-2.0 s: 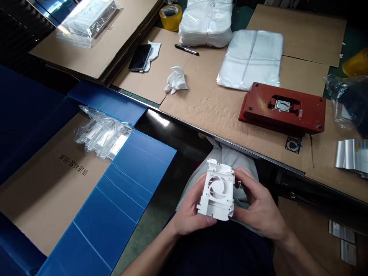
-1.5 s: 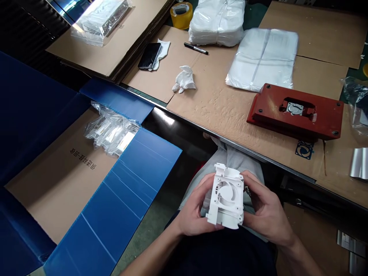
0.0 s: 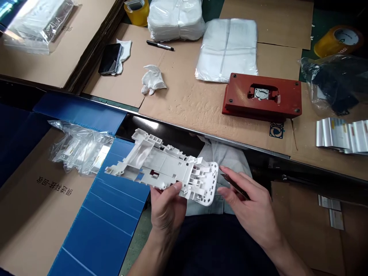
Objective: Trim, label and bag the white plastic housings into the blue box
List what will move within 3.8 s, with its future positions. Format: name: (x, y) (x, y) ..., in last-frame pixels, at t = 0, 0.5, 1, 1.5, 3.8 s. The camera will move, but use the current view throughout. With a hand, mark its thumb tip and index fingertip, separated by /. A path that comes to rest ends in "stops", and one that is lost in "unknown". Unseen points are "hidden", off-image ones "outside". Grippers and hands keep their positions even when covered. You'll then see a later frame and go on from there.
white plastic housing: (166, 169) (160, 174) (160, 173) (154, 173) hidden
trimming knife with pale handle: (235, 186) (233, 187) (227, 186) (225, 189) (262, 151)
left hand: (180, 180)/(159, 158) (179, 186)/(150, 161) stops
right hand: (221, 190)/(221, 168) (217, 196)/(219, 167) (211, 204)/(217, 170) (212, 202)/(215, 174) (231, 193)/(224, 176)

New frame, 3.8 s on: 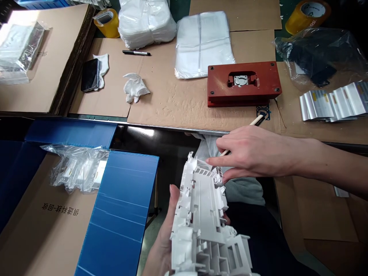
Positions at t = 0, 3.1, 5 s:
trimming knife with pale handle: (244, 134) (311, 148) (304, 116)
right hand: (222, 180)/(214, 166) (303, 141)/(294, 139) (284, 116)/(287, 110)

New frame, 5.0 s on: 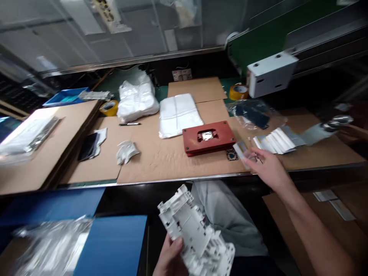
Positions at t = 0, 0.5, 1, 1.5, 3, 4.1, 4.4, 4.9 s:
white plastic housing: (195, 233) (190, 235) (193, 236) (195, 239) outside outside stops
trimming knife with pale handle: (257, 158) (218, 234) (216, 232) (218, 230) outside outside outside outside
clear film label with yellow strips: (241, 154) (195, 223) (194, 221) (196, 226) (202, 267) (206, 274) outside outside
left hand: (183, 238)/(185, 212) (194, 242)/(183, 211) (199, 244)/(188, 212) (199, 247)/(188, 214) outside/(202, 247) outside/(201, 250) outside/(204, 253) outside/(202, 252)
right hand: (244, 160)/(246, 153) (201, 236)/(198, 218) (199, 234)/(197, 216) (203, 231)/(195, 223) outside/(207, 266) outside/(206, 258) outside/(210, 268) outside/(207, 256)

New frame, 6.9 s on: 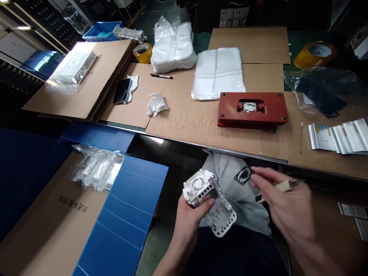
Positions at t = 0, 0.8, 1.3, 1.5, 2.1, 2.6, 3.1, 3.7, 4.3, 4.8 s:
trimming knife with pale handle: (280, 189) (243, 207) (242, 205) (242, 205) (242, 205) (242, 205) (243, 203) stops
black square gasket sticker: (243, 175) (208, 199) stops
left hand: (213, 197)/(204, 185) (212, 203)/(206, 193) stops
right hand: (247, 184)/(247, 173) (219, 199)/(221, 183) (218, 199)/(219, 182) (217, 199)/(218, 182) (217, 199)/(218, 182) (217, 199)/(219, 181) (219, 199)/(221, 180) stops

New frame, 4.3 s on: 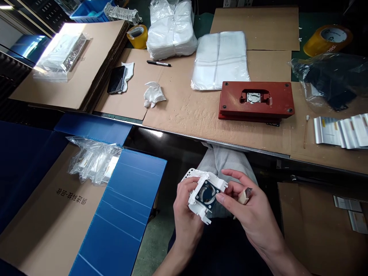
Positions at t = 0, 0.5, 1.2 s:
trimming knife with pale handle: (243, 198) (242, 197) (234, 185)
right hand: (218, 192)/(220, 172) (217, 192)/(220, 173) (215, 183)/(213, 176)

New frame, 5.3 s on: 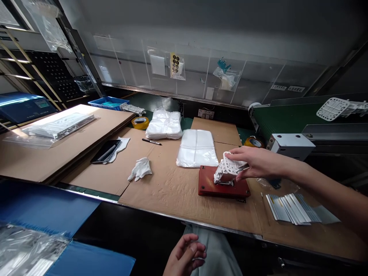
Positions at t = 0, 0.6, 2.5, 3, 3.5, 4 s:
white plastic housing: (229, 169) (188, 241) hidden hidden outside outside
trimming knife with pale handle: (244, 167) (256, 249) (191, 146) (200, 144) (189, 216) outside
clear plastic bag: hidden hidden (195, 151) (193, 151) (181, 188) (211, 253)
left hand: (197, 240)/(196, 239) (172, 222)/(188, 215) unknown
right hand: (235, 180)/(225, 164) (231, 248)/(214, 216) (186, 151)/(188, 149) (189, 135)/(190, 135) (170, 217)/(175, 223) (216, 269)/outside

